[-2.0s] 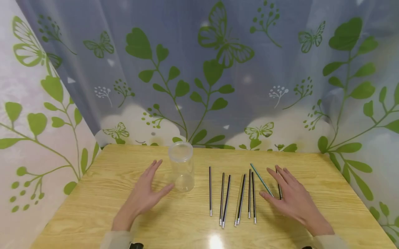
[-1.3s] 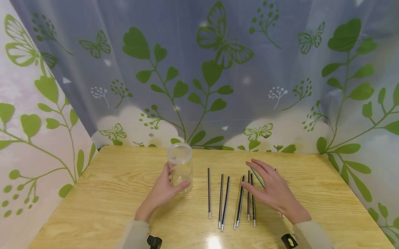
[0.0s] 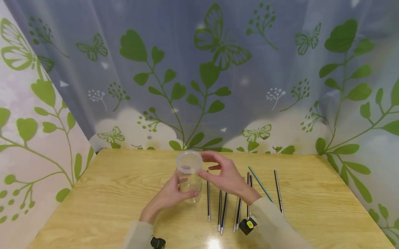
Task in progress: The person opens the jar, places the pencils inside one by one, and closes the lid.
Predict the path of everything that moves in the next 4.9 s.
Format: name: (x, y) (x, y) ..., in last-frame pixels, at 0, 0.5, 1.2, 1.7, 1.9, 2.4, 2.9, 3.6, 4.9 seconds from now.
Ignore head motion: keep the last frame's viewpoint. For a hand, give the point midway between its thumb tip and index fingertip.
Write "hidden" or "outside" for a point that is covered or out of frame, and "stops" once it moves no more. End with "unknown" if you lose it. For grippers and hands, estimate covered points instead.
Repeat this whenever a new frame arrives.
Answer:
right hand: (199, 161) (191, 161) (190, 164) (190, 165) (192, 165) (190, 161) (186, 160) (186, 161) (195, 159)

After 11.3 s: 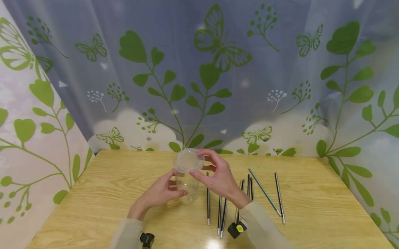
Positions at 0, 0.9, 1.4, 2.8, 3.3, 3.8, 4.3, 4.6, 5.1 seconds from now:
translucent round jar lid: (190, 160) (199, 169) (205, 180) (193, 227) (192, 232) stops
right hand: (195, 161) (203, 172) (209, 183) (199, 227) (197, 233) (196, 232) (198, 229) (204, 218) (223, 204)

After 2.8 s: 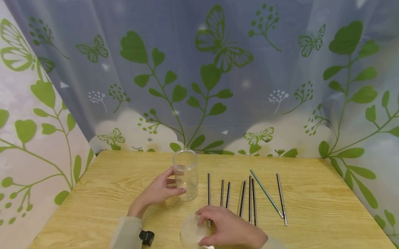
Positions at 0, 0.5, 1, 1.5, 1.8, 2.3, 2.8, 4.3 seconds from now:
right hand: (200, 229) (198, 235) (197, 234) (199, 230) (205, 219) (225, 205) (247, 192) (256, 181)

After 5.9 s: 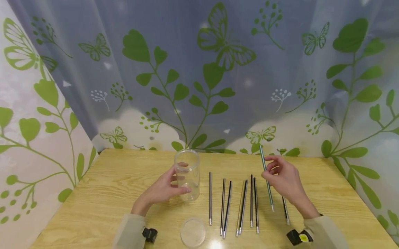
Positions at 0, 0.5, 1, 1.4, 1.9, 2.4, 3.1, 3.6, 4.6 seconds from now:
teal pencil: (267, 178) (262, 170) (258, 158) (255, 149) (243, 140) (229, 139) (216, 135) (202, 144) (191, 165)
right hand: (262, 164) (260, 157) (260, 146) (260, 136) (250, 129) (240, 125) (227, 122) (212, 131) (197, 147)

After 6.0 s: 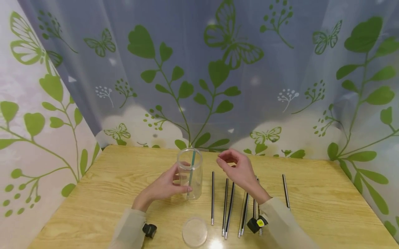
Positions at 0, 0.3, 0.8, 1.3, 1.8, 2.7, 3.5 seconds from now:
right hand: (216, 157) (223, 160) (234, 170) (246, 180) (254, 187) (254, 189) (257, 185)

